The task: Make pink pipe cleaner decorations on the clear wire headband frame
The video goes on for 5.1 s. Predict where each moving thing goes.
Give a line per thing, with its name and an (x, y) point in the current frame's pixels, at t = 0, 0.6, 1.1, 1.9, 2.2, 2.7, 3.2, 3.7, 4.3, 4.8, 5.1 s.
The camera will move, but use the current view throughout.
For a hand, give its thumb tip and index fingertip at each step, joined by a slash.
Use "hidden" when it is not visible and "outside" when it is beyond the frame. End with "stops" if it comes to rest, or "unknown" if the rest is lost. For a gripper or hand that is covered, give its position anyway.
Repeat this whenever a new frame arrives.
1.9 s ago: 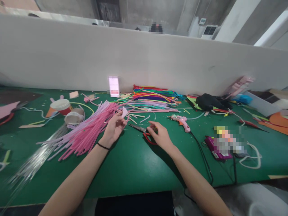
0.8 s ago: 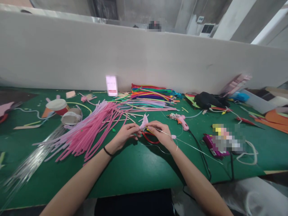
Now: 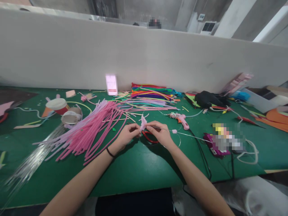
clear wire headband frame with pink decorations: (158, 128) (157, 128) (151, 123) (144, 116) (145, 115) (140, 114) (142, 115) (140, 114) (149, 111) (142, 133) (138, 141)
left hand: (143, 131)/(141, 134) (143, 130)/(141, 133) (140, 124)/(137, 129) (138, 123)/(138, 126) (140, 125)/(141, 126) (141, 126)/(142, 126) (140, 126)/(141, 124) (141, 126)/(141, 123) (138, 123)/(140, 121) (133, 125)/(136, 118) (129, 119)/(133, 117)
right hand: (148, 127)/(145, 126) (148, 127)/(145, 126) (147, 128)/(146, 120) (147, 126)/(144, 123) (142, 129)/(141, 127) (146, 127)/(144, 127) (145, 126)/(144, 125) (145, 125)/(144, 126) (147, 126)/(147, 121) (154, 122)/(150, 119) (148, 122)/(147, 121)

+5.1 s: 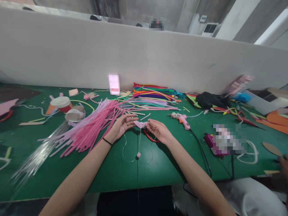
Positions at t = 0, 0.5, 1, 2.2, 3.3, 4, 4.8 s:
clear wire headband frame with pink decorations: (140, 139) (137, 144) (138, 144) (135, 144) (139, 145) (137, 143) (137, 143)
scissors with red and yellow handles: (148, 133) (148, 133) (148, 133) (148, 133) (148, 133) (151, 127) (159, 125)
left hand: (131, 118)/(135, 116) (140, 127)/(140, 128) (140, 126)/(139, 128) (139, 126)/(138, 129) (138, 127)/(138, 126) (130, 119)/(129, 122) (105, 112)/(104, 111)
right hand: (150, 122)/(149, 120) (142, 126)/(141, 129) (143, 126)/(143, 129) (142, 125)/(143, 128) (141, 126)/(143, 127) (151, 118)/(148, 122) (151, 126)/(149, 122)

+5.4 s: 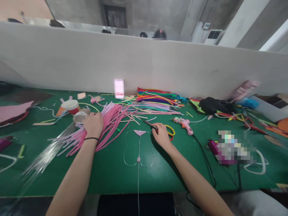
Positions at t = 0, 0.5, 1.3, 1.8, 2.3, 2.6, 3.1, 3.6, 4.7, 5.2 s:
short pale pink pipe cleaner piece: (151, 119) (151, 119) (151, 119) (143, 124) (138, 133) (140, 132) (138, 146) (140, 153) (141, 161) (141, 160)
left hand: (102, 116)/(101, 116) (104, 111)/(104, 110) (128, 119)/(128, 118) (131, 122)/(132, 122) (134, 131)/(135, 132) (135, 131)/(135, 131) (134, 138)/(136, 139) (137, 153)/(133, 155) (136, 159)/(135, 168) (138, 165)/(136, 167)
right hand: (154, 129)/(151, 126) (154, 129)/(152, 125) (153, 124)/(151, 121) (148, 126)/(147, 127) (141, 138)/(142, 135) (145, 137)/(145, 136) (147, 145)/(145, 146) (146, 154)/(148, 156) (145, 163)/(148, 168) (143, 164)/(147, 167)

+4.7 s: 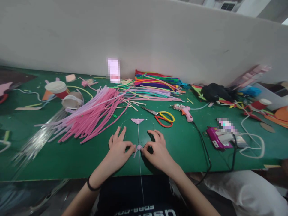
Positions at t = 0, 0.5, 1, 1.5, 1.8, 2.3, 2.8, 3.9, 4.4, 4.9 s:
clear wire headband frame with pink decorations: (139, 135) (139, 135) (139, 135) (139, 135) (139, 135) (139, 135) (139, 135) (140, 131) (136, 131) (135, 131)
short pale pink pipe cleaner piece: (139, 147) (138, 146) (141, 131) (152, 99) (148, 101) hidden hidden hidden hidden hidden
long pale pink pipe cleaner: hidden hidden hidden hidden hidden (127, 95) (156, 102) (167, 104) (176, 100) (168, 104)
left hand: (134, 145)/(133, 153) (136, 150)/(133, 153) (121, 131)/(121, 129) (108, 100)/(105, 98) (105, 99)/(104, 99) (120, 103)/(121, 102) (130, 112)/(131, 111) (133, 121)/(135, 118) (131, 117)/(133, 118) (129, 116)/(136, 110)
right hand: (142, 148)/(145, 153) (141, 150)/(144, 152) (148, 132)/(149, 135) (153, 102)/(153, 104) (146, 111)/(146, 107) (138, 113)/(136, 110) (161, 100)/(158, 102) (153, 107)/(152, 113) (164, 102)/(160, 108) (153, 107)/(152, 109)

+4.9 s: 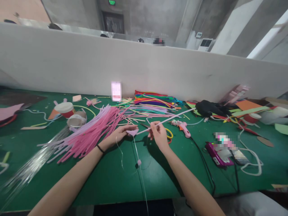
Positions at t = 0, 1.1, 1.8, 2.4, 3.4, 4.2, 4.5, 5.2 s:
clear wire headband frame with pink decorations: (136, 148) (140, 147) (139, 149) (139, 149) (139, 151) (139, 151) (139, 150) (140, 141)
long pale pink pipe cleaner: (166, 121) (157, 127) (149, 131) (151, 142) (136, 119) (124, 133) (119, 128) (112, 133)
left hand: (130, 133)/(137, 127) (126, 137)/(132, 138) (129, 133)/(131, 134) (134, 131)/(135, 127) (138, 136)/(138, 133) (139, 137)/(137, 137) (139, 136)/(137, 136) (133, 133)/(129, 134)
right hand: (152, 124)/(151, 126) (142, 138)/(142, 139) (139, 141)/(140, 139) (138, 139)/(137, 139) (140, 137)/(136, 137) (136, 139)/(136, 139) (138, 135)/(137, 135) (147, 127)/(147, 129)

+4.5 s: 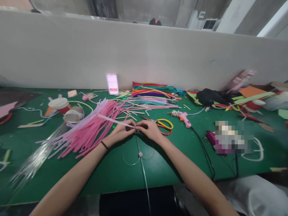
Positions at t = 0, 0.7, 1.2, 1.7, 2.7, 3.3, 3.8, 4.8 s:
clear wire headband frame with pink decorations: (138, 143) (139, 134) (140, 131) (139, 134) (139, 140) (139, 139) (134, 137) (136, 141)
long pale pink pipe cleaner: (117, 122) (110, 127) (107, 124) (109, 119) (104, 124) (111, 121) (122, 125) (124, 132)
left hand: (137, 129)/(136, 129) (131, 126)/(127, 128) (130, 125)/(124, 127) (130, 123)/(126, 123) (135, 128)/(136, 123) (130, 125)/(133, 121) (131, 129)/(136, 107) (145, 125)/(142, 127)
right hand: (136, 128)/(136, 128) (146, 119)/(146, 122) (148, 118)/(148, 121) (140, 125)/(141, 114) (140, 129)/(136, 122) (141, 127)/(139, 122) (141, 126)/(140, 119) (144, 123)/(144, 118)

